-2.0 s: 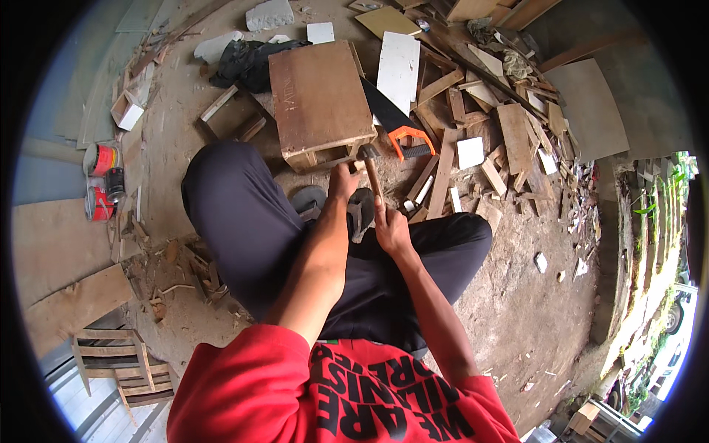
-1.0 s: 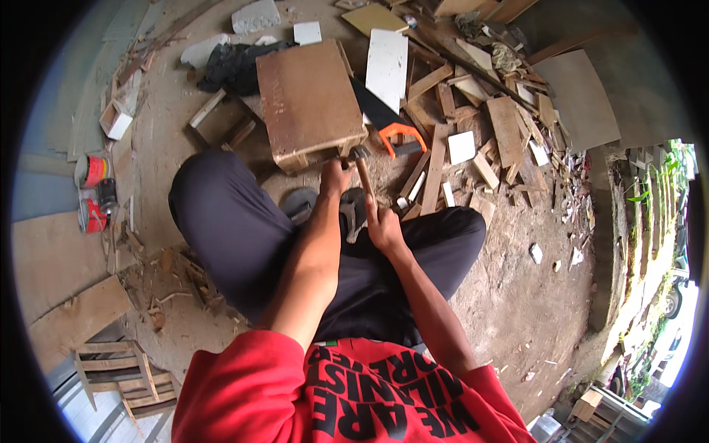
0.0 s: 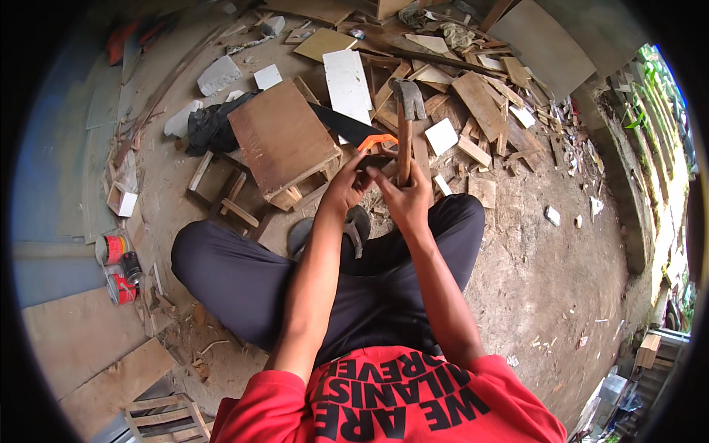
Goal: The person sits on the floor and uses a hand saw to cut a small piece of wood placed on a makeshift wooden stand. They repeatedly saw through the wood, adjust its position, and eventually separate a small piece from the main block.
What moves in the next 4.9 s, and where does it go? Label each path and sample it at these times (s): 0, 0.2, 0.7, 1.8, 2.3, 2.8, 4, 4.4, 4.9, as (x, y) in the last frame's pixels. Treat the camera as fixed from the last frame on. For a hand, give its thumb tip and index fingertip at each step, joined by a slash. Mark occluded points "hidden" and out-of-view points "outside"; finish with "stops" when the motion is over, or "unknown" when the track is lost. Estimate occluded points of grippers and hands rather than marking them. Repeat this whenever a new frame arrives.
claw hammer with wooden handle: (405, 131) (406, 131) (391, 152) hidden hidden hidden (415, 177) (400, 171) (400, 171)
short dark wood block: (373, 163) (372, 184) (376, 194) (331, 172) (282, 188) (304, 181) (402, 183) (412, 197) (432, 136)
short dark wood block: hidden hidden hidden hidden hidden hidden (410, 223) (409, 204) (407, 171)
left hand: (360, 150)/(372, 167) (367, 165)/(355, 180) (374, 186)/(367, 204) (323, 166)/(323, 166) (229, 248)/(225, 258) (236, 260)/(233, 268) (331, 137)/(318, 126) (325, 138)/(311, 127) (359, 133)/(352, 129)
right hand: (375, 172)/(392, 153) (388, 162)/(397, 167) (386, 181)/(390, 180) (349, 196)/(355, 182) (295, 196)/(307, 213) (305, 202)/(310, 203) (387, 201)/(403, 190) (402, 214)/(416, 211) (419, 152)/(429, 153)

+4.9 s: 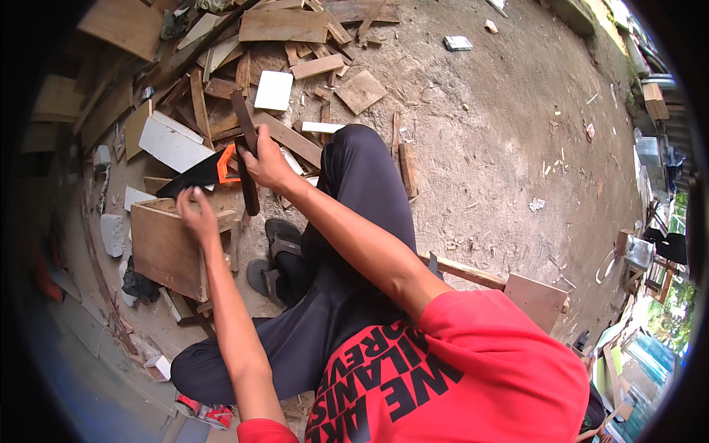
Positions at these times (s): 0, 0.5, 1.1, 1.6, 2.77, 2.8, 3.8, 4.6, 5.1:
short dark wood block: (244, 122) (232, 146) (209, 208) (209, 221) (318, 169) (322, 172) (237, 198) (231, 199) (236, 221)
short dark wood block: (248, 183) (207, 236) (189, 242) (197, 235) (318, 167) (321, 170) (225, 203) (216, 210) (222, 236)
short brown wood block: hidden hidden hidden (298, 100) (288, 179) (291, 182) (228, 206) (221, 206) (230, 227)
left hand: (200, 187)/(196, 185) (197, 208)/(214, 194) (184, 208)/(200, 205) (184, 209)/(185, 210) (256, 184)/(266, 188) (263, 178)/(274, 184) (209, 202)/(228, 197) (206, 205)/(219, 194) (217, 218)/(216, 203)
right hand: (247, 148)/(260, 135) (232, 177)/(245, 175) (217, 216)/(232, 217) (292, 119)/(305, 128) (305, 192)/(309, 191) (309, 200)/(312, 196) (236, 206)/(244, 200) (243, 216)/(241, 195) (251, 232)/(241, 196)

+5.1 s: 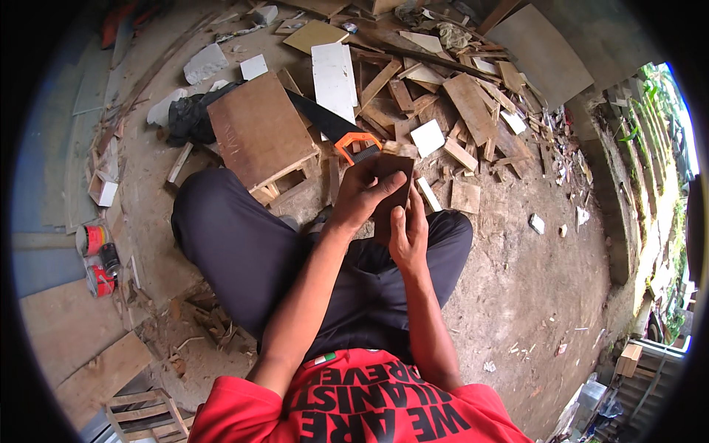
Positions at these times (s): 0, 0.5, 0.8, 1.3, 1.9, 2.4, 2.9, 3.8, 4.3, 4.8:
short dark wood block: (394, 190) (389, 192) (354, 190) (361, 191) (359, 211) (341, 224) (410, 218) (408, 71) (366, 77) (377, 96)
short dark wood block: (403, 190) (397, 192) (350, 197) (357, 197) (355, 217) (337, 230) hidden hidden hidden hidden
short brown wood block: (384, 188) (378, 191) (358, 183) (365, 184) (365, 205) (349, 219) hidden hidden hidden hidden
left hand: (403, 177)/(404, 167) (409, 196)/(405, 180) (329, 137)/(332, 148) (331, 144)/(335, 154) (331, 162)/(333, 170) (355, 193)/(347, 191) (446, 186)/(432, 160) (418, 46)/(412, 51) (371, 58)/(369, 62) (371, 65)/(372, 72)
right hand: (391, 208)/(401, 180) (367, 223)/(394, 196) (451, 188)/(431, 165) (443, 197)/(417, 159) (401, 206)/(408, 187) (340, 266)/(350, 232) (402, 272)/(385, 216) (461, 117)/(468, 116) (456, 73)/(463, 64) (474, 77)/(479, 89)

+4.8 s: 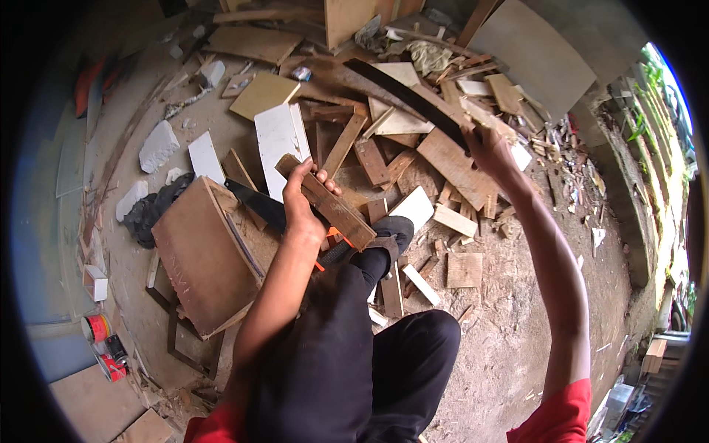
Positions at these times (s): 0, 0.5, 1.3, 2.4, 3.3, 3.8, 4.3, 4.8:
claw hammer with wooden handle: (361, 298) (361, 298) (361, 298) (361, 298) (361, 298) (361, 298) (355, 280) (354, 286)
long dark wooden plank: (427, 111) (348, 208) (263, 275) (262, 252) (187, 292) (197, 295) (217, 293) (219, 288)
short dark wood block: (327, 203) (144, 285) (188, 265) (177, 299) (179, 334) stops
right hand: (465, 131)/(474, 145) (398, 352)/(405, 307) (293, 318)/(314, 305) (307, 331)/(316, 318) (253, 274)/(241, 245) (339, 262)/(348, 268) (353, 273)/(368, 270) (332, 273)/(337, 262)

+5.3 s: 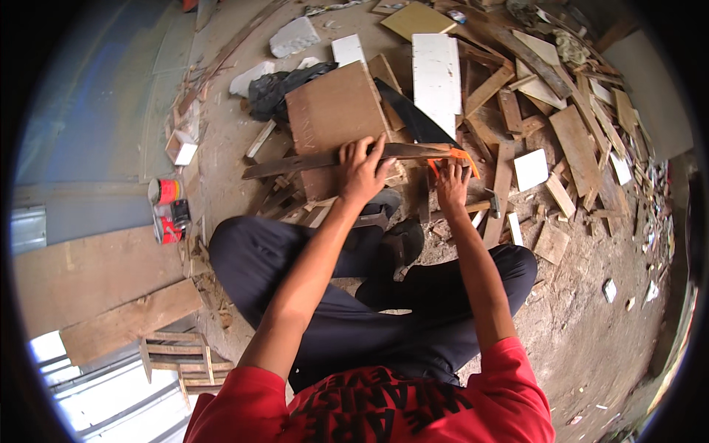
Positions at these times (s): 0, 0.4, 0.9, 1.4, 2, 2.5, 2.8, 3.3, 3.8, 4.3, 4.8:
hand saw with orange handle: (423, 128) (437, 160) (370, 257) (362, 240) (293, 186) (316, 181) (365, 221) (364, 192) (329, 129) (327, 131) (380, 175)
left hand: (393, 160)/(385, 135) (405, 155)/(393, 136) (407, 153)/(395, 134) (406, 156)/(401, 142) (410, 155)/(404, 141) (411, 152)/(400, 136) (410, 154)/(395, 137) (406, 157)/(395, 138) (404, 158)/(395, 139) (409, 154)/(399, 135) (412, 156)/(399, 138)
right hand: (441, 182)/(445, 165) (472, 192)/(471, 194) (436, 284)/(439, 302) (420, 306)/(429, 324) (420, 263)/(428, 282) (426, 259)/(430, 269) (432, 316)/(434, 322) (434, 294)/(435, 303) (422, 208)/(424, 220) (426, 207)/(429, 218) (433, 291)/(434, 296)

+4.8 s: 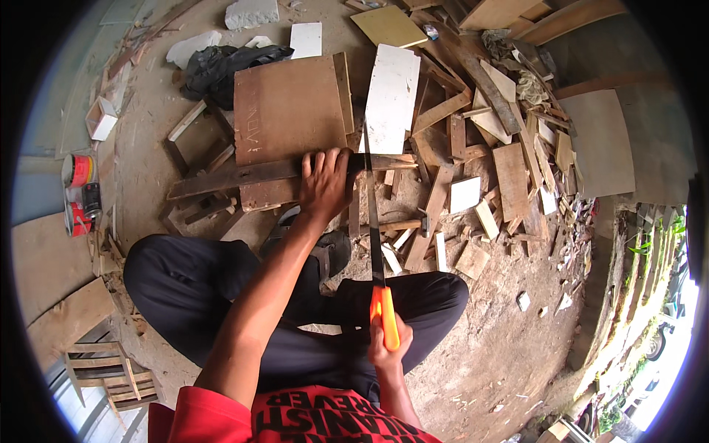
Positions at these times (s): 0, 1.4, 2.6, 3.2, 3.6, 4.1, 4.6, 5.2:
hand saw with orange handle: (374, 227) (380, 218) (382, 249) (379, 250) (376, 182) (377, 146) (383, 184) (379, 216)
right hand: (375, 315)/(375, 319) (390, 294)/(387, 300) (392, 329)/(390, 327) (387, 334)/(385, 338) (387, 249)/(382, 254) (380, 203)/(378, 216) (385, 239)/(384, 248) (383, 267)/(383, 278)

